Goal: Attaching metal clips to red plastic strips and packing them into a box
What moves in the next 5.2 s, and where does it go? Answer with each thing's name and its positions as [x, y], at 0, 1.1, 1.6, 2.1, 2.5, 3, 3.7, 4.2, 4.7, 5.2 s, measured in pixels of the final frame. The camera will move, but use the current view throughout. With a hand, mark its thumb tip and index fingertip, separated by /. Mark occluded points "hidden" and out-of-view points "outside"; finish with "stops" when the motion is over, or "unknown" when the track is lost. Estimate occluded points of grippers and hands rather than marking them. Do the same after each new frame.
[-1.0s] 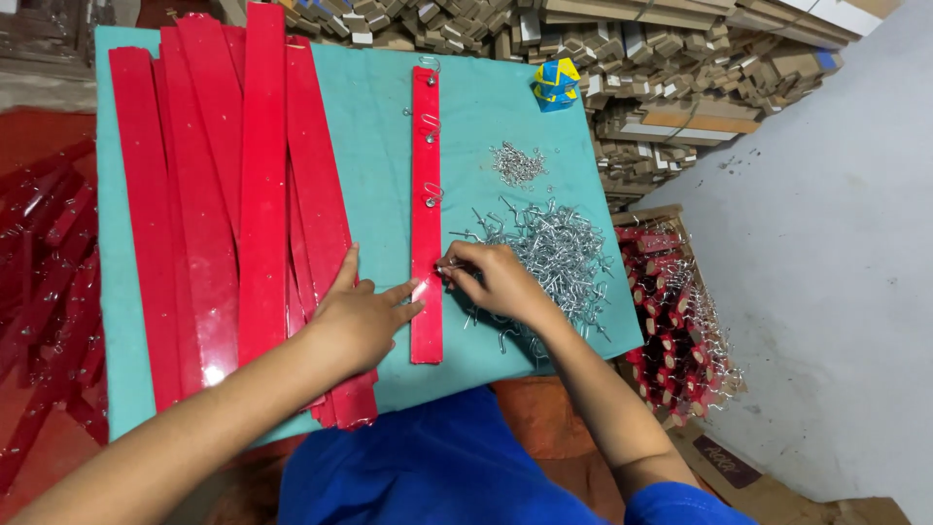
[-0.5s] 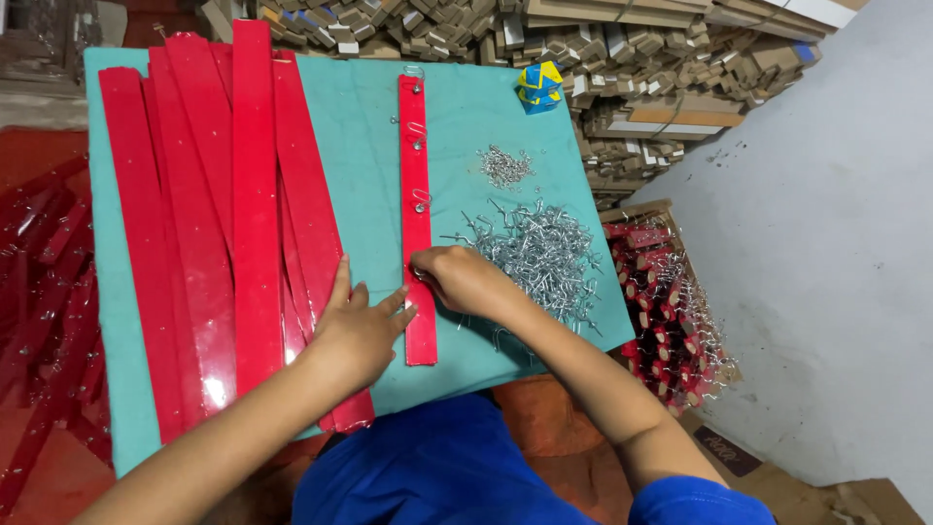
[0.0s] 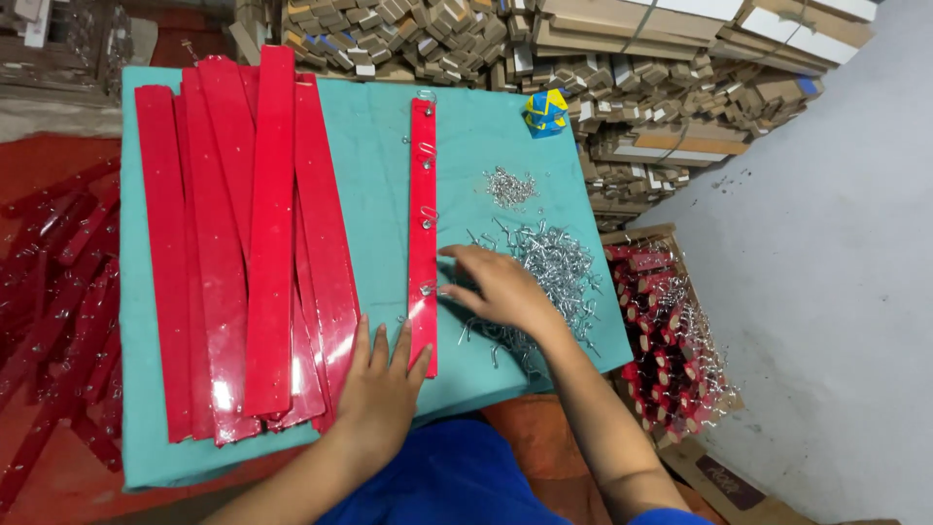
metal hook clip: hidden [514, 275] [492, 337] [488, 332] [468, 336] [465, 348] [456, 351] [448, 348] [447, 353] [453, 348]
left hand: [418, 392]/[430, 350] [454, 375]/[451, 328] [480, 354]/[478, 344] [463, 356]/[452, 328] [450, 385]/[444, 354] [432, 391]/[445, 363] [430, 393]/[439, 368] stops
right hand: [441, 292]/[441, 255] [514, 284]/[520, 287] [508, 327]/[506, 332] [467, 340]/[478, 336] [447, 346]/[461, 343] [447, 348]/[466, 354] [440, 347]/[460, 365] [438, 341]/[462, 370] [432, 348]/[454, 368] [441, 343]/[460, 364]

